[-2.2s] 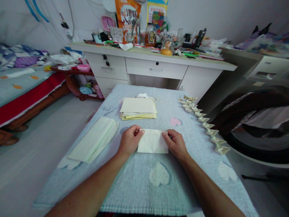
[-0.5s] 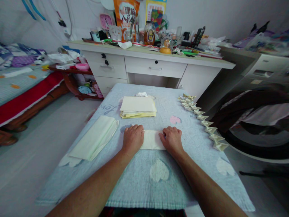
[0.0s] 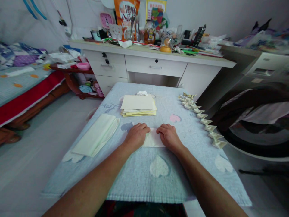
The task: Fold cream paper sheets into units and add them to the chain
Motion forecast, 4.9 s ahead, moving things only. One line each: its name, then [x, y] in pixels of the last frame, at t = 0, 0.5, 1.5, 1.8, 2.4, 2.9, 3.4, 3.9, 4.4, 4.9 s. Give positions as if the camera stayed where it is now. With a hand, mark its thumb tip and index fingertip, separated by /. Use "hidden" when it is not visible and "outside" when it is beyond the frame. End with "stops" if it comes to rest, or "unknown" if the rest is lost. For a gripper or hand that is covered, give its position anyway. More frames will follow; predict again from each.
cream folded paper sheet: [153, 138] [152, 137] [153, 138] [153, 138] [152, 138] [153, 140] [154, 132] [154, 128] [151, 126] [151, 130]
left hand: [147, 133]/[149, 135] [149, 145]/[150, 134] [139, 145]/[150, 136] [137, 146]/[150, 136] [145, 134]/[143, 124] [145, 135]/[146, 130] [146, 126]/[144, 119] [151, 131]/[148, 124] [148, 129]/[143, 118] [145, 134]/[145, 119]
right hand: [162, 133]/[157, 135] [154, 141]/[158, 134] [163, 146]/[161, 127] [166, 147]/[164, 125] [159, 137]/[160, 127] [159, 138]/[160, 131] [163, 130]/[164, 130] [164, 127]/[166, 122] [161, 139]/[154, 131] [157, 145]/[152, 143]

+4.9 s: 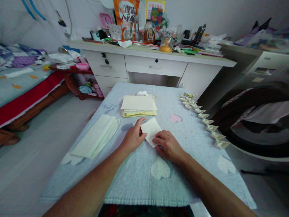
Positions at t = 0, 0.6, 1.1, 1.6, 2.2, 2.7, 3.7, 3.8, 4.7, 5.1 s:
cream folded paper sheet: [151, 131] [152, 132] [151, 132] [151, 132] [151, 132] [152, 131] [154, 133] [154, 133] [152, 132] [157, 125]
left hand: [145, 135]/[145, 119] [144, 135]/[149, 136] [144, 139]/[148, 140] [146, 139]/[147, 141] [145, 139]/[150, 137] [147, 138]/[153, 137] [147, 139]/[152, 137] [147, 139]/[152, 137] [147, 139]/[144, 119] [150, 135]/[137, 114]
right hand: [158, 146]/[153, 144] [157, 145]/[154, 145] [155, 143]/[157, 144] [156, 138]/[159, 141] [156, 137]/[160, 140] [156, 137]/[159, 140] [157, 140]/[164, 123] [160, 141]/[167, 123] [160, 136]/[159, 132] [162, 130]/[163, 131]

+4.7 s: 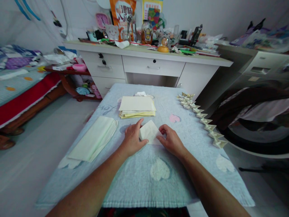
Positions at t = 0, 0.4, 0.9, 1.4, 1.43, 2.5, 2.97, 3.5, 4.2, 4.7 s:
cream folded paper sheet: [151, 133] [156, 126] [153, 131] [153, 139] [153, 139] [150, 144] [149, 145] stops
left hand: [146, 140]/[143, 120] [149, 136]/[135, 115] [146, 130]/[145, 127] [148, 134]/[147, 124] [148, 134]/[147, 124] [149, 136]/[149, 133] [148, 137]/[149, 135] stops
right hand: [159, 137]/[158, 132] [161, 130]/[162, 131] [157, 136]/[155, 133] [161, 132]/[160, 129] [160, 133]/[159, 129] [156, 138]/[155, 136] [157, 142]/[151, 139] [159, 146]/[151, 141] [158, 148]/[150, 141] [159, 149]/[151, 143]

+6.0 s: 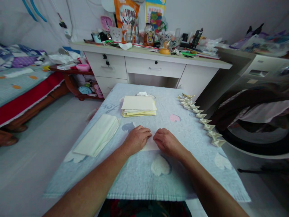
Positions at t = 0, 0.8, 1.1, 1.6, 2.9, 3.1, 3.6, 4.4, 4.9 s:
left hand: [148, 137]/[153, 137] [149, 141]/[153, 139] [149, 141]/[153, 142] [148, 141]/[153, 141] [150, 147]/[152, 143] [149, 145]/[150, 144] [143, 145]/[149, 145] [148, 143]/[146, 145] [146, 144]/[149, 144]
right hand: [157, 141]/[155, 144] [160, 143]/[160, 138] [155, 154]/[154, 142] [156, 151]/[154, 142] [157, 144]/[156, 144] [158, 144]/[157, 145] [156, 148]/[154, 142] [154, 142]/[154, 143] [156, 142]/[157, 142]

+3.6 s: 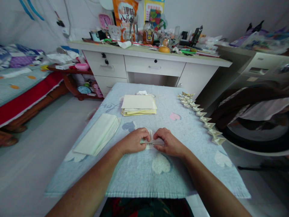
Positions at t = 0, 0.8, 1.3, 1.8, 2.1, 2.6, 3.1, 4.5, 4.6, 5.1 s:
left hand: [143, 144]/[149, 144] [148, 142]/[146, 144] [147, 142]/[150, 143] [149, 142]/[148, 144] [148, 141]/[145, 143] [147, 141]/[146, 141] [151, 141]/[150, 142] [150, 141]/[152, 140] [150, 141]/[153, 140] [149, 141]/[148, 141]
right hand: [156, 147]/[155, 141] [154, 141]/[155, 142] [156, 140]/[157, 140] [153, 142]/[151, 142] [154, 140]/[154, 141] [154, 139]/[155, 140] [154, 139]/[155, 140] [157, 139]/[158, 139] [156, 140]/[157, 139] [153, 142]/[151, 140]

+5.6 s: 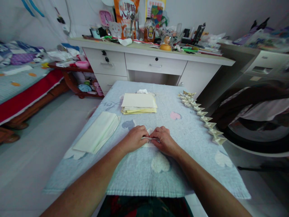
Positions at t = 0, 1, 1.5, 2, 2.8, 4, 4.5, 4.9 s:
left hand: [149, 139]/[149, 141] [143, 138]/[140, 140] [139, 138]/[134, 139] [147, 138]/[150, 140] [150, 139]/[155, 140] [149, 137]/[155, 137] [151, 138]/[155, 137] [151, 139]/[152, 136]
right hand: [152, 141]/[149, 140] [151, 138]/[151, 138] [154, 137]/[153, 136] [153, 137]/[155, 136] [161, 137]/[164, 138] [156, 138]/[159, 122] [168, 136]/[166, 119] [156, 138]/[153, 138]

